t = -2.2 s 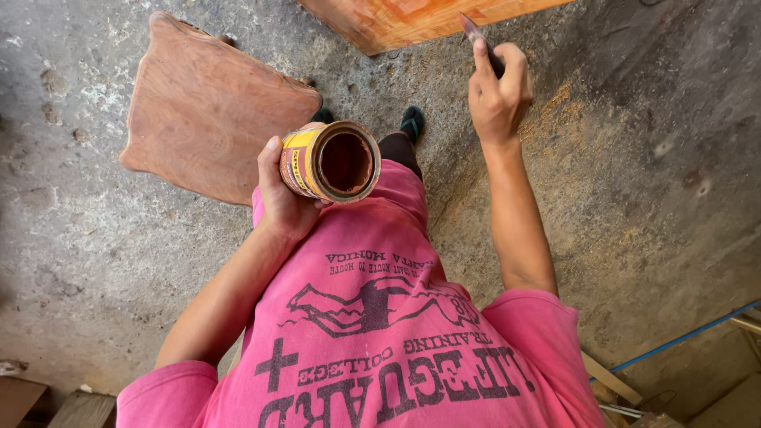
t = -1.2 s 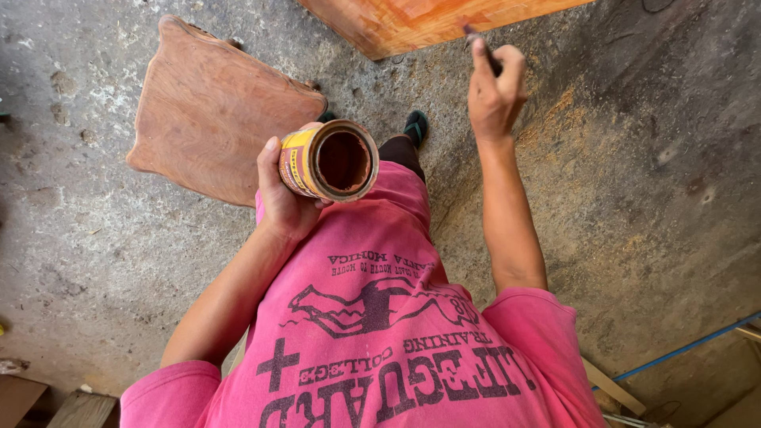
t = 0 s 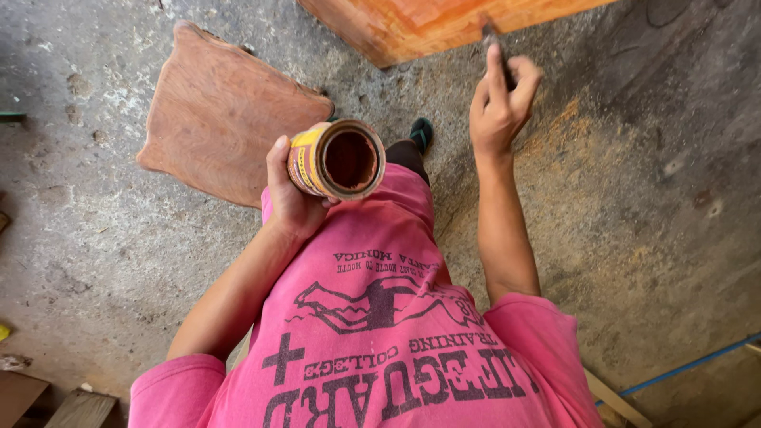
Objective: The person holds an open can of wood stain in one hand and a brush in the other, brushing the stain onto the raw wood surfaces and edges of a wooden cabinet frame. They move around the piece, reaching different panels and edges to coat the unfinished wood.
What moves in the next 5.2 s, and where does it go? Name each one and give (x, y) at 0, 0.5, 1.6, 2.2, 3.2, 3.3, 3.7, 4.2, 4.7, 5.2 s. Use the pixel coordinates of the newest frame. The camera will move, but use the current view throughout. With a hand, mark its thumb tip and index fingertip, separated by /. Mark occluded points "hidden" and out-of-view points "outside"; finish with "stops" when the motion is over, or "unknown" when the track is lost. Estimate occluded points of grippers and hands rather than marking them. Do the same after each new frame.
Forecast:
open yellow and brown can of wood stain: (337, 159) (329, 157) (349, 159) (346, 169) (344, 176) (344, 176) (336, 175) stops
dark-handled knife-like applicator: (496, 52) (472, 60) (401, 168) (487, 85) (478, 63) (473, 63) (471, 69) (455, 64) (477, 66) (451, 67)
left hand: (278, 136)/(328, 126) (272, 136)/(323, 127) (290, 132)/(332, 117) (288, 141)/(333, 132) (287, 149)/(325, 139) (287, 149)/(325, 139) (276, 150)/(316, 139) (276, 148)/(317, 138) (273, 148)/(314, 137) (271, 151)/(311, 139)
right hand: (493, 71)/(492, 49) (473, 76)/(471, 56) (423, 183)/(408, 162) (490, 109)/(489, 88) (486, 83)/(480, 57) (480, 81)/(474, 57) (474, 89)/(472, 65) (459, 72)/(453, 52) (480, 81)/(477, 57) (455, 79)/(448, 53)

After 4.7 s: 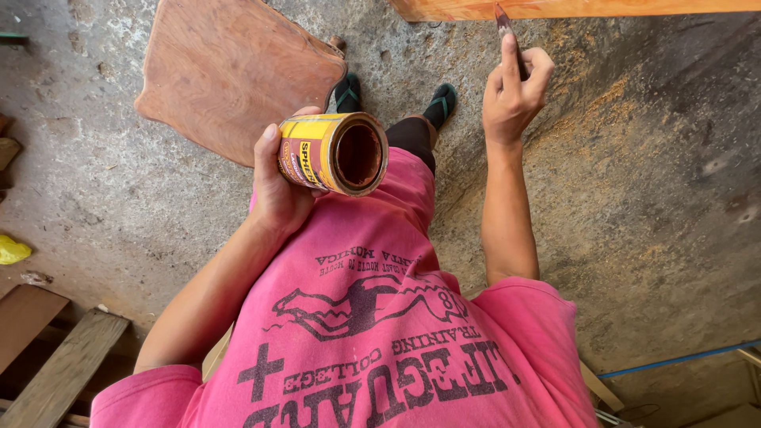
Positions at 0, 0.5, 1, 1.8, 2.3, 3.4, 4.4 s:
open yellow and brown can of wood stain: (332, 152) (331, 155) (339, 154) (329, 148) (335, 147) (374, 111) (485, 166)
dark-handled knife-like applicator: (510, 42) (481, 37) (486, 39) (500, 43) (472, 91) (510, 176) (554, 189)
left hand: (267, 122)/(316, 110) (265, 125)/(312, 111) (275, 124)/(322, 112) (263, 121)/(314, 108) (273, 116)/(328, 107) (330, 89)/(378, 102) (460, 123)/(503, 143)
right hand: (511, 59)/(511, 32) (484, 51)/(480, 20) (488, 57)/(485, 22) (496, 55)/(505, 27) (470, 84)/(476, 59) (518, 194)/(515, 173) (550, 199)/(561, 186)

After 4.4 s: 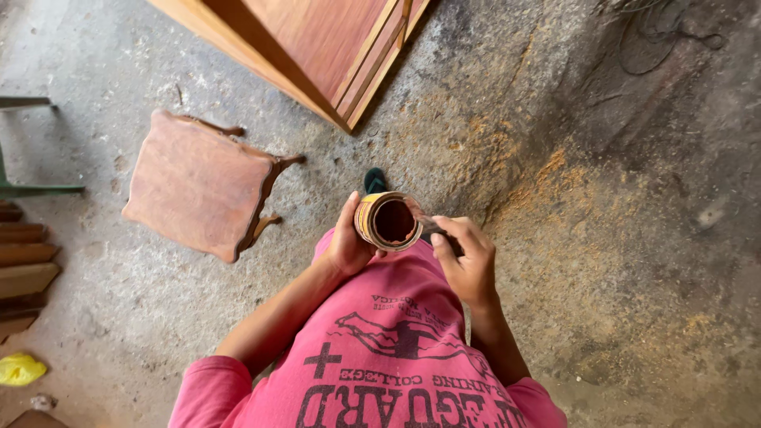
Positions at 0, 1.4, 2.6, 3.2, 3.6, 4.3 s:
open yellow and brown can of wood stain: (388, 221) (422, 159) (381, 163) (370, 148) (377, 138) (388, 141)
dark-handled knife-like applicator: (436, 227) (471, 59) (286, 26) (364, 10) (397, 24) (403, 74)
left hand: (355, 187)/(398, 199) (385, 181)/(409, 149) (347, 181)/(370, 149) (343, 178)/(351, 140) (339, 176)/(343, 132) (343, 185)/(344, 141)
right hand: (438, 238)/(441, 223) (483, 64)/(467, 43) (311, 39)/outside (385, 9)/outside outside/(402, 7) (433, 50)/(406, 55)

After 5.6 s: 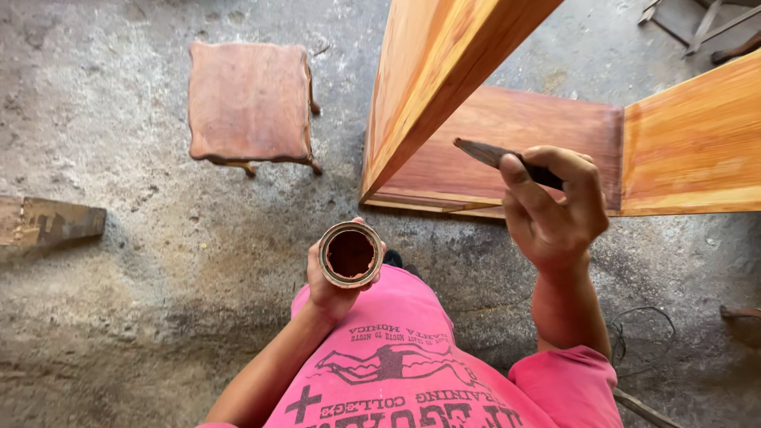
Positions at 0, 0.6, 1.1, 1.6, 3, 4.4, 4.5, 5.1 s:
open yellow and brown can of wood stain: (351, 254) (354, 254) (354, 253) (356, 255) (355, 256) (363, 268) stops
dark-handled knife-like applicator: (514, 164) (514, 123) (510, 125) (521, 120) (542, 128) (516, 130) (512, 141) (563, 114)
right hand: (513, 169)/(507, 158) (498, 120)/(488, 113) (494, 125)/(478, 113) (506, 129)/(496, 115) (511, 118)/(499, 99) (486, 131)/(478, 111) (483, 141)/(474, 120) (531, 132)/(517, 108)

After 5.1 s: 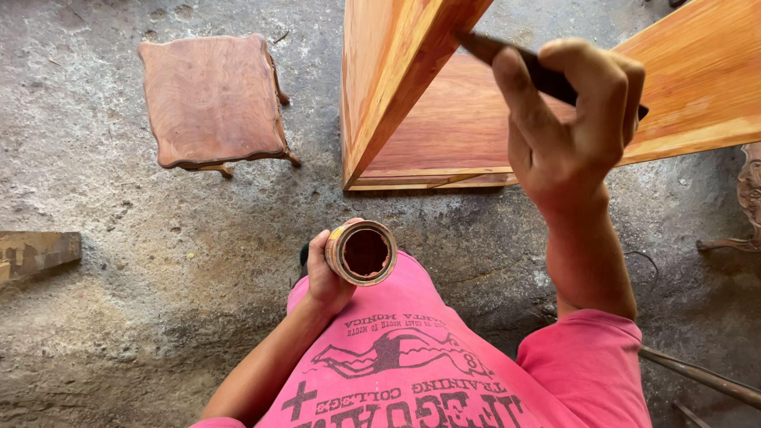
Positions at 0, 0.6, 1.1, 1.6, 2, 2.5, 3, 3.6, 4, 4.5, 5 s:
open yellow and brown can of wood stain: (360, 252) (365, 258) (363, 262) (366, 260) (364, 262) (363, 262) (365, 259) (363, 237) (360, 245) (366, 248) (399, 237)
dark-handled knife-like applicator: (541, 76) (497, 92) (467, 127) (496, 112) (471, 137) (479, 118) (441, 157) (464, 215) (400, 227) (430, 233) (495, 200)
left hand: (327, 231)/(362, 221) (330, 233)/(365, 223) (328, 238)/(363, 228) (329, 240)/(365, 229) (328, 238)/(364, 228) (327, 239)/(363, 229) (325, 235)/(362, 223) (312, 222)/(350, 207) (311, 230)/(342, 215) (316, 235)/(346, 218) (357, 229)/(399, 227)
right hand: (511, 99)/(496, 76) (454, 89)/(465, 77) (441, 129)/(433, 114) (472, 113)/(456, 98) (448, 134)/(433, 124) (454, 126)/(449, 115) (430, 152)/(413, 140) (483, 226)/(472, 212) (422, 249)/(414, 234) (449, 245)/(441, 235) (495, 211)/(498, 184)

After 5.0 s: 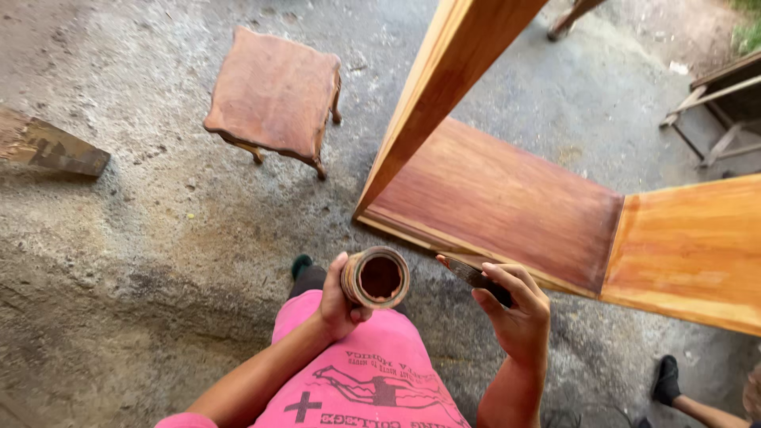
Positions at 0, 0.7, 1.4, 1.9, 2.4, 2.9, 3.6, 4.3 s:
open yellow and brown can of wood stain: (376, 278) (362, 237) (372, 246) (363, 235) (353, 233) (353, 238) (348, 244) (350, 254)
dark-handled knife-like applicator: (476, 279) (448, 224) (494, 244) (541, 198) outside outside outside hidden
left hand: (341, 253)/(381, 269) (339, 214)/(373, 240) (347, 221)/(376, 248) (341, 212)/(369, 238) (332, 209)/(369, 223) (332, 216)/(366, 229) (327, 221)/(363, 238) (329, 229)/(359, 253)
right hand: (472, 291)/(485, 266) (443, 235)/(452, 214) (486, 250)/(499, 236) (539, 209)/(551, 193) (677, 15)/outside outside outside outside

